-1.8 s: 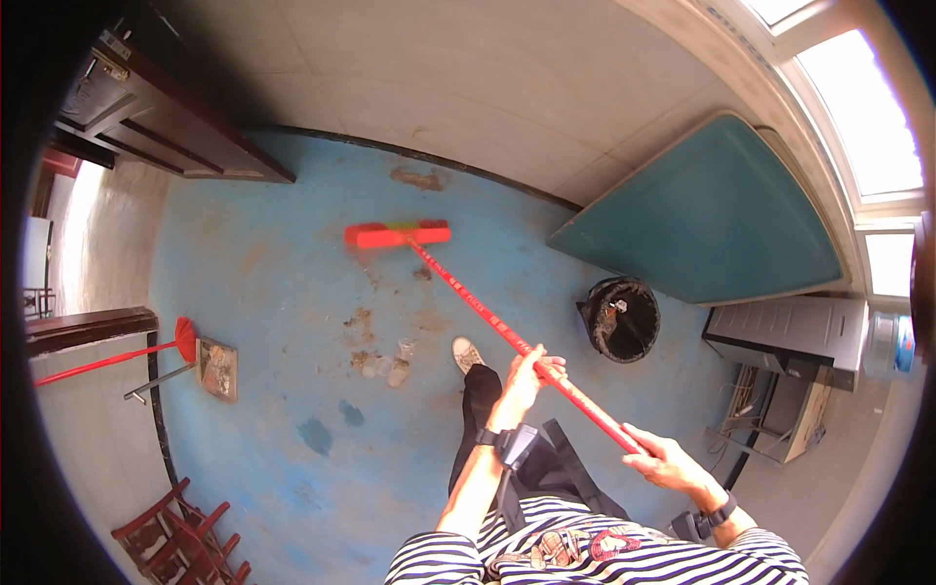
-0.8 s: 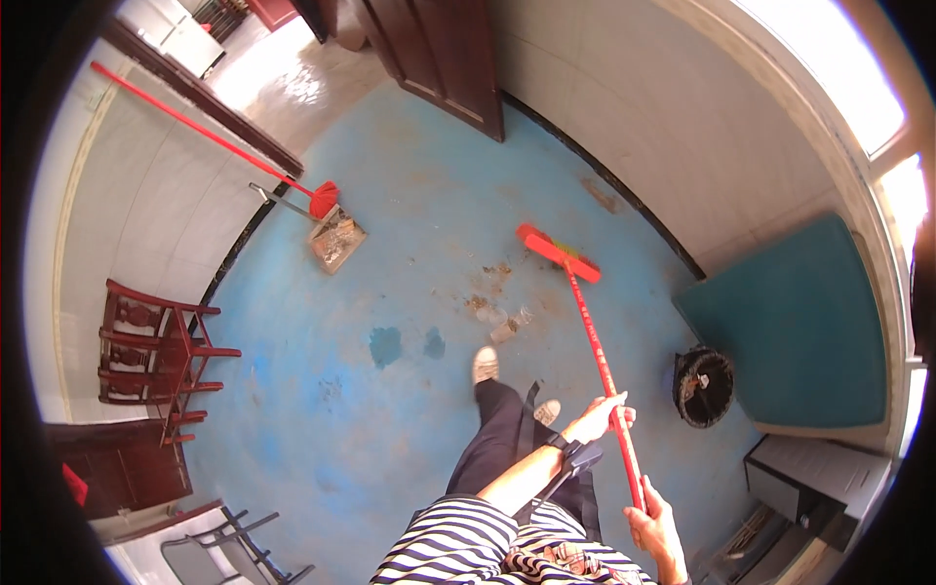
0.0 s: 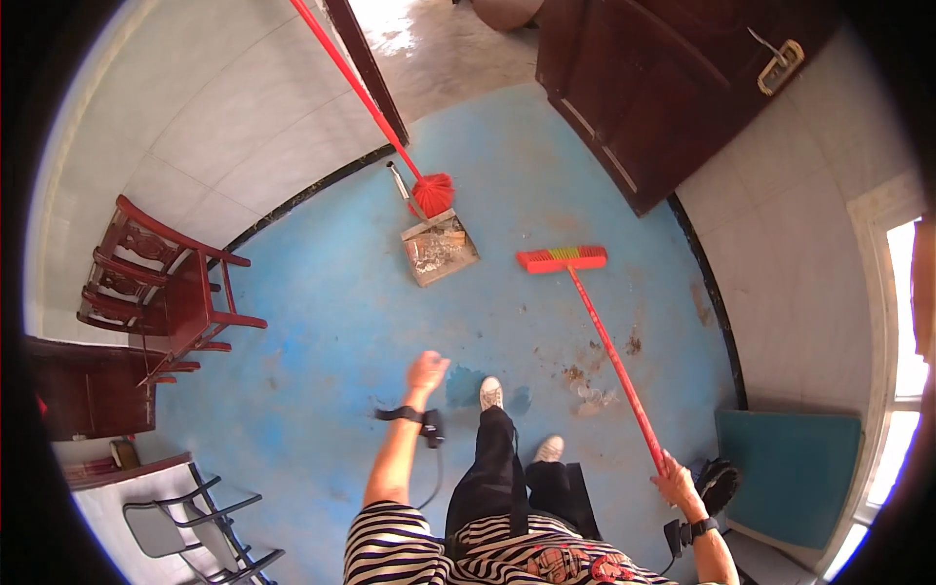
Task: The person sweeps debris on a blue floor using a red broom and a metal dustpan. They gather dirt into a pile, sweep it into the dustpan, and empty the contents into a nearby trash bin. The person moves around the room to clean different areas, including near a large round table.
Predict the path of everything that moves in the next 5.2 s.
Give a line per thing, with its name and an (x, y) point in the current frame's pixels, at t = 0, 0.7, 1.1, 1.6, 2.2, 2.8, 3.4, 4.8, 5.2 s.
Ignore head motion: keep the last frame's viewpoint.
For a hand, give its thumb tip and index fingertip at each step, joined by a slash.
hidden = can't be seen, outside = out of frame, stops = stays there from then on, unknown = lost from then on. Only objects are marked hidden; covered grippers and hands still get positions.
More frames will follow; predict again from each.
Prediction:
red broom with red and green bristles: (605, 341) (599, 296) (575, 261) (554, 251) (461, 154) (362, 150) (406, 128) (422, 130) (463, 159)
long-handled red duster with round head: (358, 88) (358, 88) (358, 88) (330, 70) (214, 174) (210, 218) (207, 176) (249, 112) (249, 109)
left hand: (447, 361)/(436, 359) (254, 245)/(257, 250) (313, 83)/(301, 86) (328, 30)/(328, 31) (209, 136)/(212, 138) (190, 198)/(193, 194) (189, 157)/(192, 155) (250, 96)/(240, 102) (272, 144)/(256, 150)
right hand: (655, 480)/(663, 457) (658, 384)/(660, 391) (617, 335)/(619, 341) (583, 323)/(586, 331) (523, 189)/(532, 188) (399, 149)/(399, 145) (445, 128)/(446, 126) (469, 141)/(475, 141) (513, 183)/(521, 185)

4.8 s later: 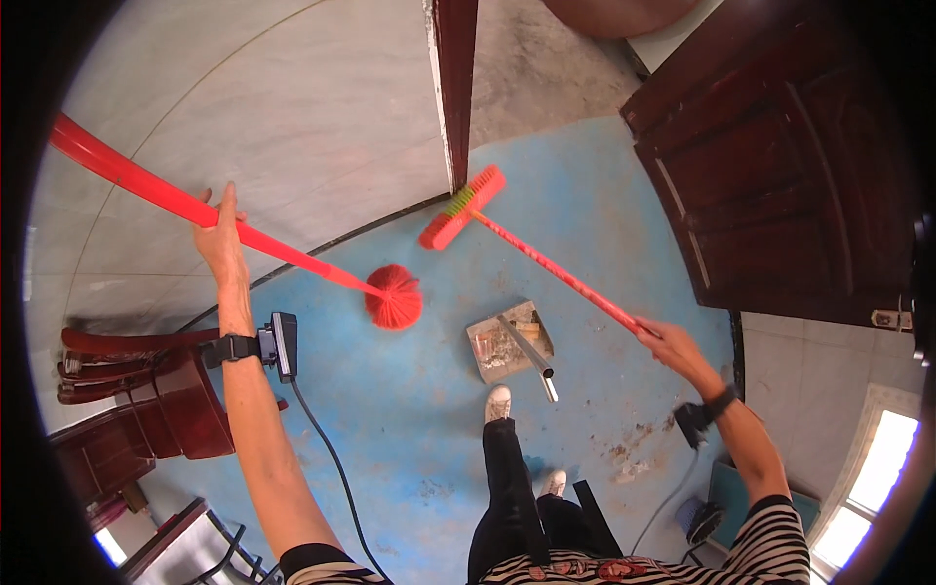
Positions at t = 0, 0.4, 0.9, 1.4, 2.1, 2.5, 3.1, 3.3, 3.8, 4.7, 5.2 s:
red broom with red and green bristles: (556, 269) (595, 307) (653, 358) (593, 323) (640, 373) (639, 395) (613, 387) (639, 389) (617, 244) (650, 410) (654, 386)
metal dustpan with long handle: (509, 341) (509, 341) (509, 341) (516, 338) (473, 396) (433, 399) (432, 395) (430, 395) (436, 394) (459, 343) (434, 368)
left hand: (234, 187)/(214, 189) (301, 283)/(266, 276) (568, 405)/(547, 368) (536, 373)/(539, 369) (437, 466)/(437, 462) (403, 481)/(400, 479) (388, 486)/(389, 478) (399, 484)/(398, 479) (422, 488)/(411, 480) (426, 444)/(413, 446) (425, 449)/(414, 452)
right hand: (641, 337)/(637, 320) (665, 384)/(663, 370) (717, 436)/(715, 424) (659, 374)/(654, 360) (711, 437)/(710, 422) (720, 456)/(718, 442) (685, 426)/(683, 412) (711, 440)/(711, 421) (666, 315)/(664, 300) (675, 494)/(678, 481) (691, 483)/(692, 469)

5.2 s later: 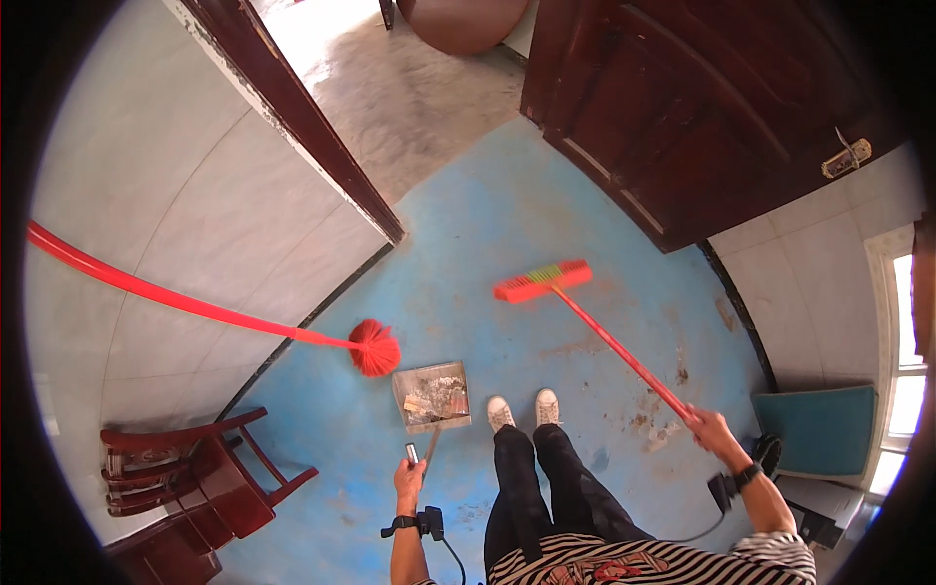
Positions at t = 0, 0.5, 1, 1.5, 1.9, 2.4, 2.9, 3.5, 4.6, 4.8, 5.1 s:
red broom with red and green bristles: (611, 342) (502, 240) (588, 357) (600, 398) (591, 402) (681, 418) (692, 445) (646, 441) (637, 485) (676, 485) (662, 468)
metal dustpan with long handle: (431, 396) (436, 410) (434, 412) (436, 421) (437, 462) (467, 506) (494, 534) (505, 548) (503, 570) (505, 567) (502, 558)
left hand: (424, 462)/(417, 468) (430, 480)/(425, 487) (436, 480)/(430, 481) (416, 496)/(414, 499) (419, 527)/(418, 531) (435, 573)/(440, 580) outside outside outside outside outside
right hand: (686, 422)/(686, 408) (544, 280)/(542, 268) (663, 421)/(663, 408) (667, 448)/(669, 434) (642, 427)/(640, 414) (718, 450)/(717, 440) (724, 485)/(719, 490) (711, 479)/(710, 462) (691, 501)/(690, 487) (719, 499)/(717, 487) (703, 489)/(702, 473)

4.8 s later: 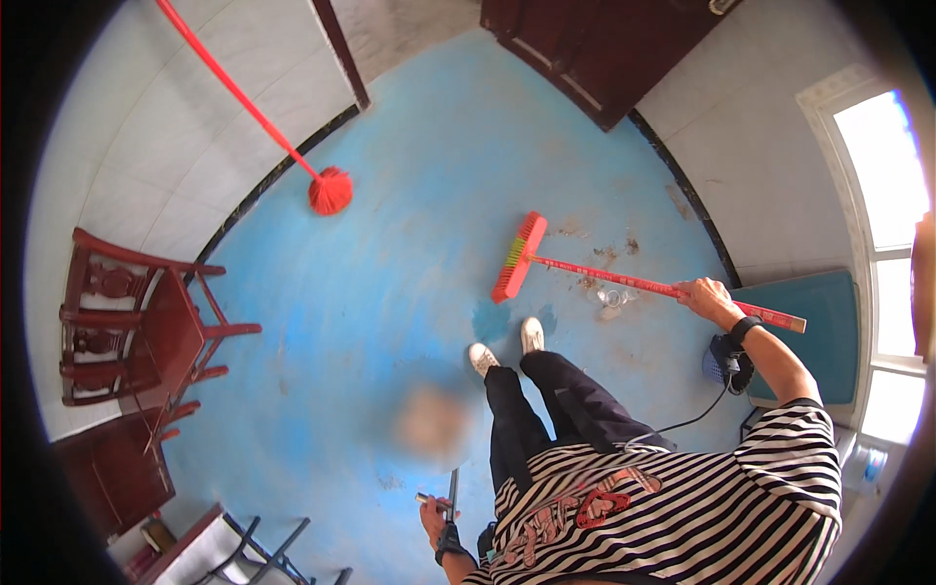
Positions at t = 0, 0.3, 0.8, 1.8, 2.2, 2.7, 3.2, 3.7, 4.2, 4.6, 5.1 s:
red broom with red and green bristles: (622, 279) (597, 244) (638, 263) (592, 125) (518, 44) (513, 62) (620, 190) (619, 155) (595, 86) (527, 36) (483, 10)
metal dustpan with long handle: (433, 421) (432, 415) (466, 396) (457, 223) (450, 153) (443, 154) (443, 166) (443, 158) (443, 126) (448, 119) (442, 118)
left hand: (429, 497)/(435, 500) (425, 498)/(430, 500) (427, 475)/(438, 484) (407, 276)/(405, 285) (422, 211)/(424, 221) (414, 198)/(419, 206) (411, 209)/(406, 210) (402, 189)/(396, 194) (422, 155)/(417, 158) (428, 153)/(420, 153) (432, 155)/(419, 151)
right hand: (682, 299)/(676, 287) (655, 276)/(651, 264) (681, 301)/(674, 293) (650, 178)/(646, 173) (548, 70)/(544, 69) (543, 89)/(542, 91) (688, 240)/(686, 243) (688, 219)/(686, 216) (660, 124)/(657, 128) (566, 56)/(565, 58) (495, 19)/(496, 19)

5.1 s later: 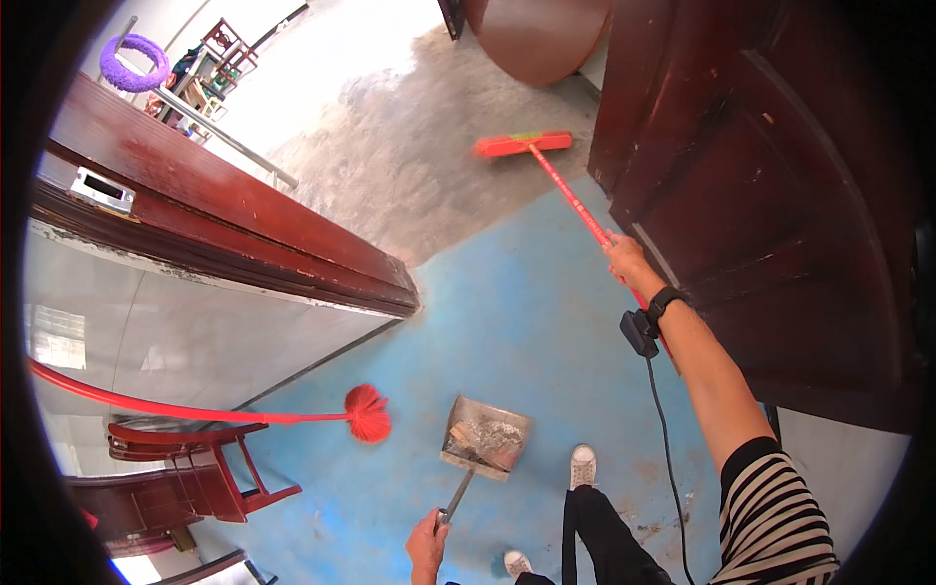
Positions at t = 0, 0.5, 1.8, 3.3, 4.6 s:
red broom with red and green bristles: (585, 215) (653, 367) (660, 441) (598, 220) (461, 114)
metal dustpan with long handle: (486, 437) (485, 438) (481, 440) (426, 203) (488, 76)
left hand: (450, 527)/(438, 512) (456, 527)/(443, 512) (467, 506)/(455, 500) (345, 161)/(360, 175) (448, 30)/(450, 41)
right hand: (604, 248)/(606, 233) (715, 446)/(715, 425) (699, 527)/(696, 519) (649, 301)/(657, 320) (373, 129)/(365, 135)

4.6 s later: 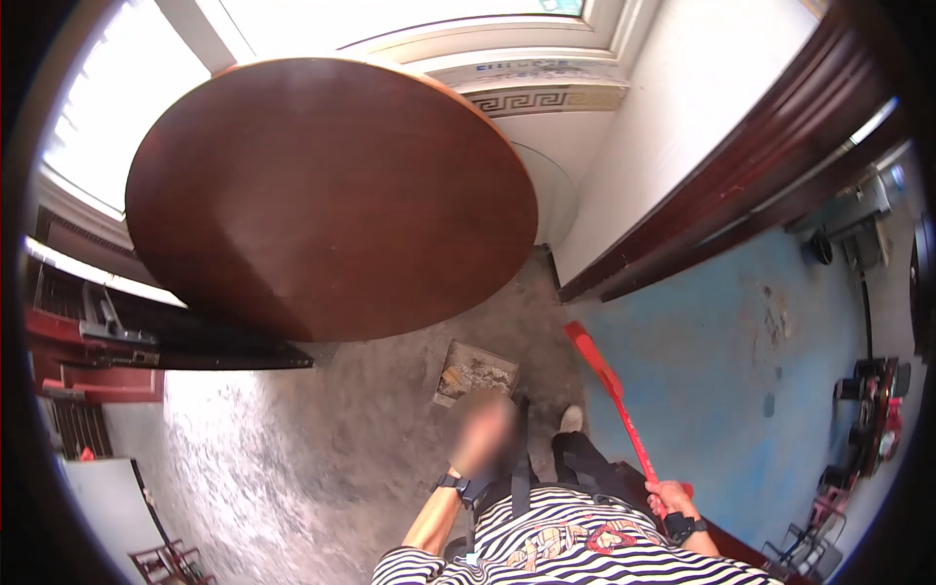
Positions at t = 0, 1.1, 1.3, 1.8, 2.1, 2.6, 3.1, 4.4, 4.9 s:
red broom with red and green bristles: (629, 424) (570, 456) (504, 472) (272, 333) (307, 336) (361, 438) (273, 346) (340, 423) (399, 433)
metal dustpan with long handle: (477, 374) (532, 388) (507, 394) stops
left hand: (499, 415)/(504, 415) (536, 422)/(544, 415) (493, 463)/(520, 446) (255, 357)/(272, 343) (306, 361)/(311, 358) (374, 405)/(373, 410) (242, 389)/(248, 381) (331, 382)/(335, 386) (409, 450)/(415, 457)
right hand: (647, 486)/(653, 490) outside outside (391, 510)/(399, 499) (351, 499)/(361, 496) (363, 527)/(370, 533) (366, 512)/(375, 508) (360, 476)/(360, 459) (441, 576)/(457, 563)

